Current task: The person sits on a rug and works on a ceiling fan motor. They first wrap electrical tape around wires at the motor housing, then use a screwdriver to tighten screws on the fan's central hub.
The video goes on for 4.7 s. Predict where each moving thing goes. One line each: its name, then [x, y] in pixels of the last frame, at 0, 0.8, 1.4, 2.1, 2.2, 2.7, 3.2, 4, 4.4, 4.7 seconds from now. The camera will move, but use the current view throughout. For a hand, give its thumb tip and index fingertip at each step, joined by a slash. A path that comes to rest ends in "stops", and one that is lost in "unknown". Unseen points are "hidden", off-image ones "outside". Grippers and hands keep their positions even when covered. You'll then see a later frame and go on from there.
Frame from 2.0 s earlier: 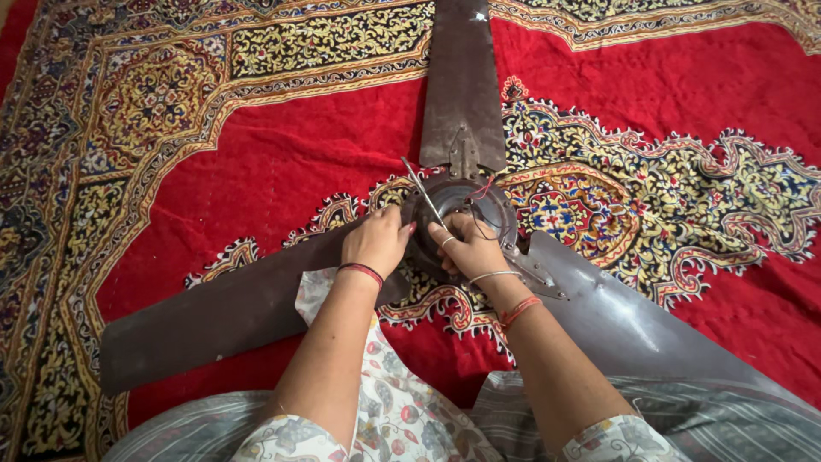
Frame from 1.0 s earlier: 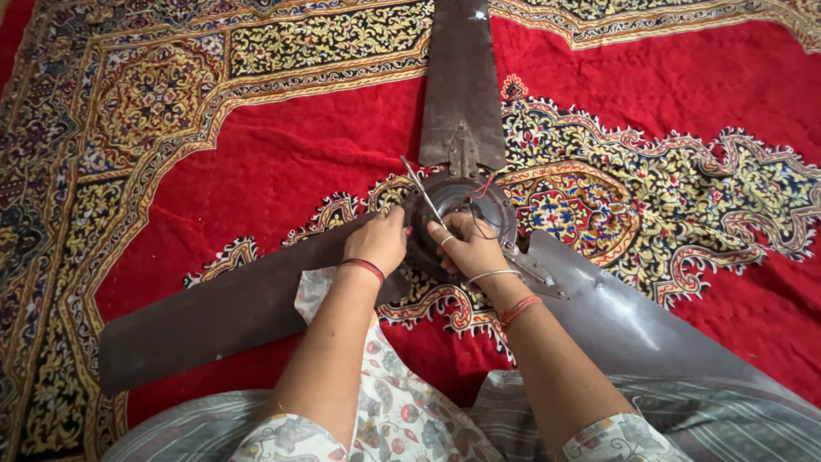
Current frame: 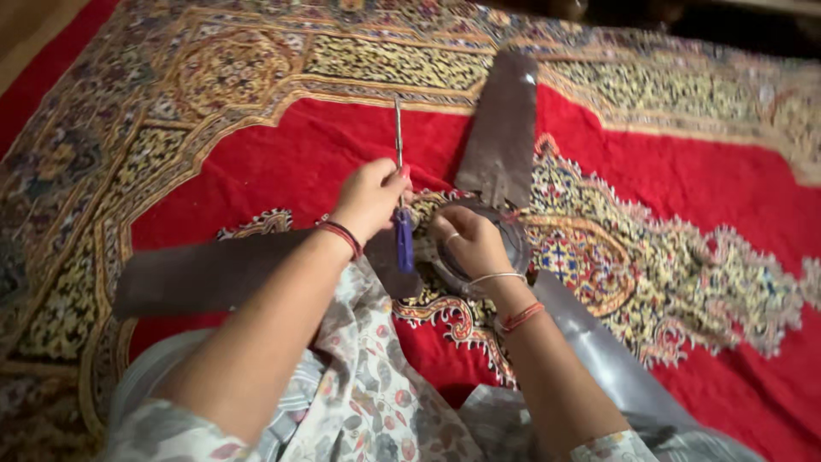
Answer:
purple-handled screwdriver: [402, 195] [373, 192] [375, 192] [378, 207] [372, 206] [358, 224] [379, 212] [379, 204] [419, 191] [444, 220]
left hand: [407, 172]/[406, 190] [378, 189]/[371, 194] [380, 188]/[372, 195] [386, 190]/[379, 194] [377, 187]/[373, 191] [371, 197]/[363, 204] [385, 187]/[378, 194] [381, 175]/[376, 185] [393, 177]/[392, 186] [388, 203]/[387, 206]
right hand: [438, 223]/[434, 220] [427, 245]/[429, 235] [433, 239]/[435, 228] [434, 239]/[439, 230] [430, 242]/[431, 230] [425, 245]/[428, 233] [436, 233]/[444, 226] [416, 209]/[417, 217] [440, 208]/[441, 188] [459, 229]/[453, 208]

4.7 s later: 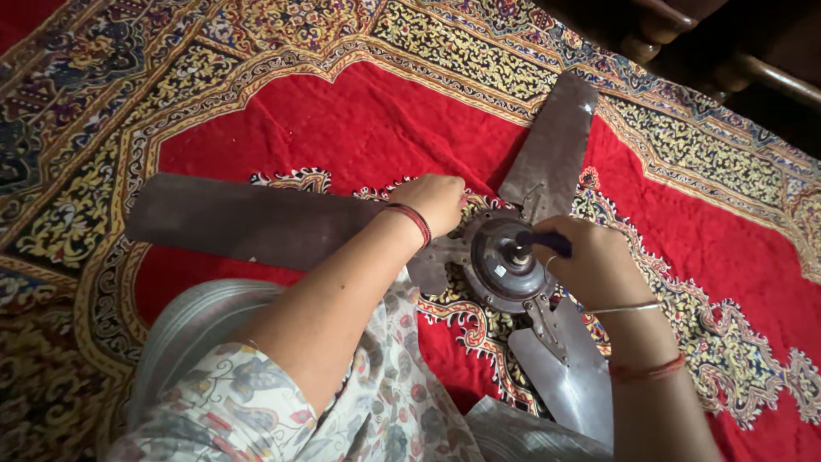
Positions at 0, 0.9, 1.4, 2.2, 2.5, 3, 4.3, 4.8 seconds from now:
purple-handled screwdriver: [523, 239] [524, 232] [519, 225] [523, 220] [549, 215] [632, 286] [618, 291] [617, 292]
left hand: [461, 199]/[454, 200] [447, 214]/[449, 211] [453, 216]/[447, 213] [454, 218]/[448, 214] [457, 220]/[448, 213] [466, 257]/[459, 256] [456, 294]/[469, 263] [458, 295]/[470, 262]
right hand: [537, 253]/[536, 231] [538, 238]/[543, 220] [528, 230]/[531, 202] [531, 223]/[541, 195] [563, 218]/[577, 196] [644, 287]/[660, 268] [642, 309]/[635, 282] [640, 309]/[635, 283]

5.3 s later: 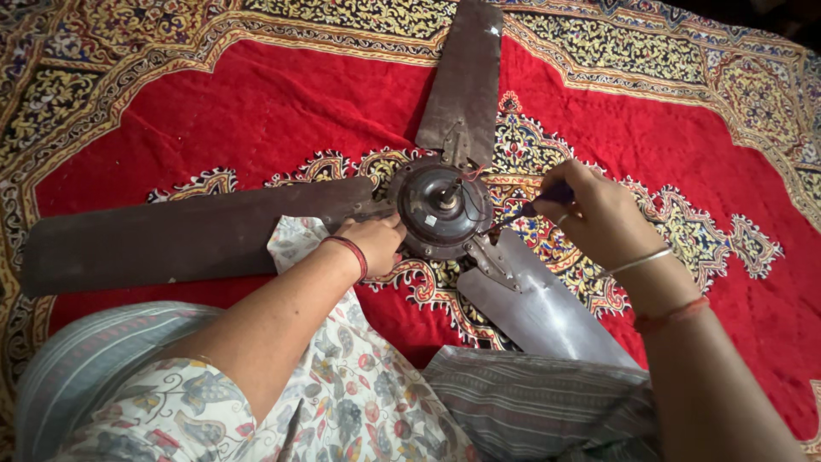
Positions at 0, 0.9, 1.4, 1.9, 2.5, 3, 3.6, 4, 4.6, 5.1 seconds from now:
purple-handled screwdriver: [529, 209] [521, 207] [511, 215] [518, 211] [523, 209] [520, 210] [517, 213] [514, 212] [515, 216] [521, 212]
right hand: [538, 210]/[550, 188] [521, 205]/[544, 185] [506, 212]/[529, 183] [518, 202]/[549, 181] [524, 197]/[562, 180] [524, 197]/[550, 177] [521, 208]/[533, 176] [517, 204]/[529, 177] [521, 221]/[528, 198] [528, 207]/[542, 190]

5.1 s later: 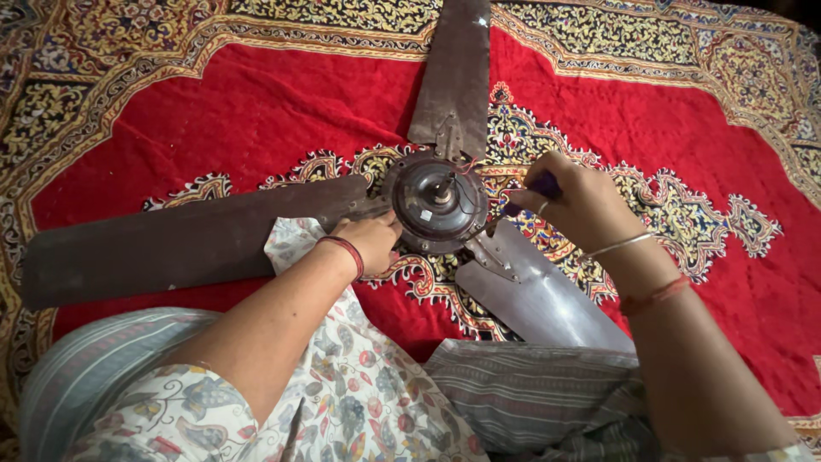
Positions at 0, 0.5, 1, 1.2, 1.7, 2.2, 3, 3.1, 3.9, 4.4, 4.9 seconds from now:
purple-handled screwdriver: [513, 207] [508, 200] [537, 158] [534, 165] [527, 172] [527, 172] [527, 173] [527, 173] [520, 166] [521, 140] [509, 137]
right hand: [520, 201]/[533, 183] [516, 204]/[523, 180] [546, 159]/[564, 139] [540, 163]/[556, 145] [537, 176]/[542, 156] [543, 178]/[544, 154] [543, 179]/[543, 157] [545, 179]/[544, 156] [529, 168]/[538, 146] [536, 138]/[554, 119] [521, 130]/[540, 114]

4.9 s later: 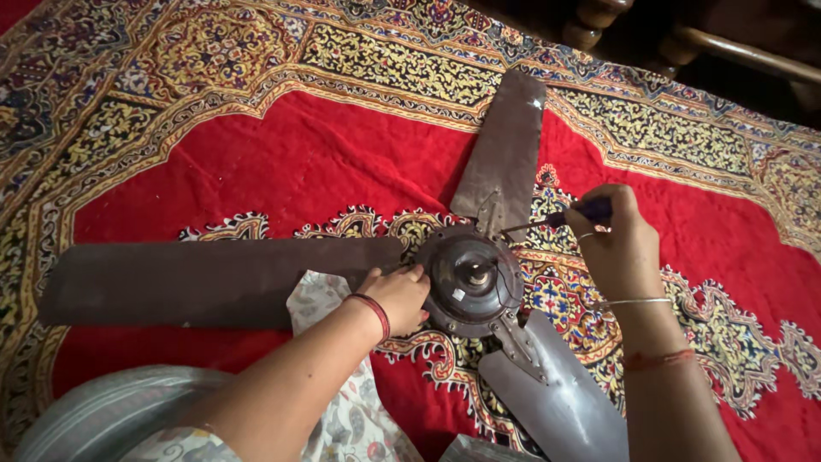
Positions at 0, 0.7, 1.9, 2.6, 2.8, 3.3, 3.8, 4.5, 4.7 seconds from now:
purple-handled screwdriver: [555, 219] [548, 213] [547, 219] [531, 210] [542, 207] [553, 216] [543, 217] [534, 203] [526, 209]
left hand: [423, 317]/[422, 284] [425, 312]/[426, 271] stops
right hand: [569, 215]/[591, 203] [558, 206]/[576, 182] [559, 208]/[576, 186] [524, 216]/[535, 184] [537, 207]/[562, 188] [560, 204]/[583, 183] [549, 213]/[561, 191] [542, 202]/[558, 186] [533, 204]/[554, 191]

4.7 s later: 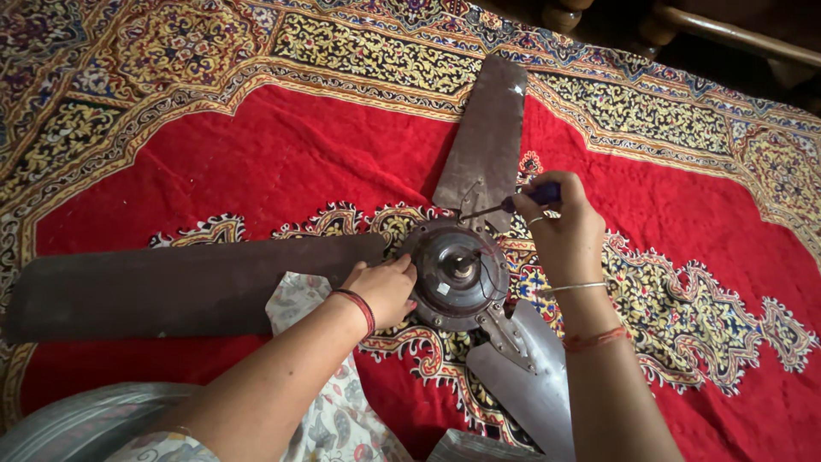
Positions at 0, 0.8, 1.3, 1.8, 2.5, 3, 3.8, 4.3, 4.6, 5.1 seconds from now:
purple-handled screwdriver: [511, 204] [507, 208] [501, 211] [503, 207] [517, 210] [577, 300] [565, 303] stops
left hand: [410, 307]/[408, 271] [413, 307]/[410, 273] [413, 307]/[410, 272] [412, 307]/[410, 268] [412, 306]/[408, 271] [409, 308]/[412, 269] [406, 308]/[414, 266] [408, 307]/[416, 266] [418, 317]/[427, 278] [405, 340]/[440, 327]
right hand: [517, 199]/[538, 184] [515, 209]/[526, 188] [512, 217]/[516, 191] [512, 212]/[525, 184] [530, 208]/[547, 189] [586, 300]/[599, 284] [556, 311]/[565, 285] [553, 315]/[561, 290] [552, 312]/[560, 287] [553, 308]/[563, 285]

